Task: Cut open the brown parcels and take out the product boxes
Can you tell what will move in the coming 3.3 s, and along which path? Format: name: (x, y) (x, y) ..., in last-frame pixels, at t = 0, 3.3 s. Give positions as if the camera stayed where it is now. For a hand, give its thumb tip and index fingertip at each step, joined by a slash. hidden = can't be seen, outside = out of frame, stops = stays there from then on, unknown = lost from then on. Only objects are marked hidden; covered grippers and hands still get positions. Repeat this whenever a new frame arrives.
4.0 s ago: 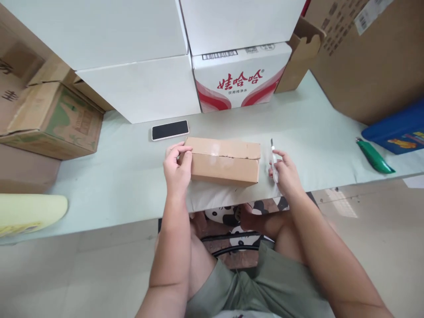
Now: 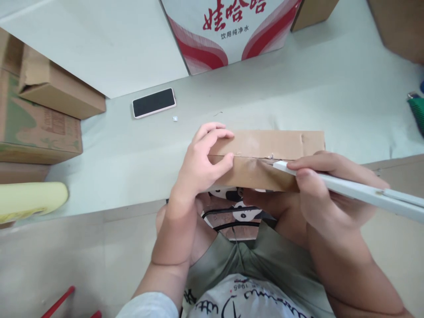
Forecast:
left hand: (228, 153)/(233, 140) (198, 149)/(219, 156)

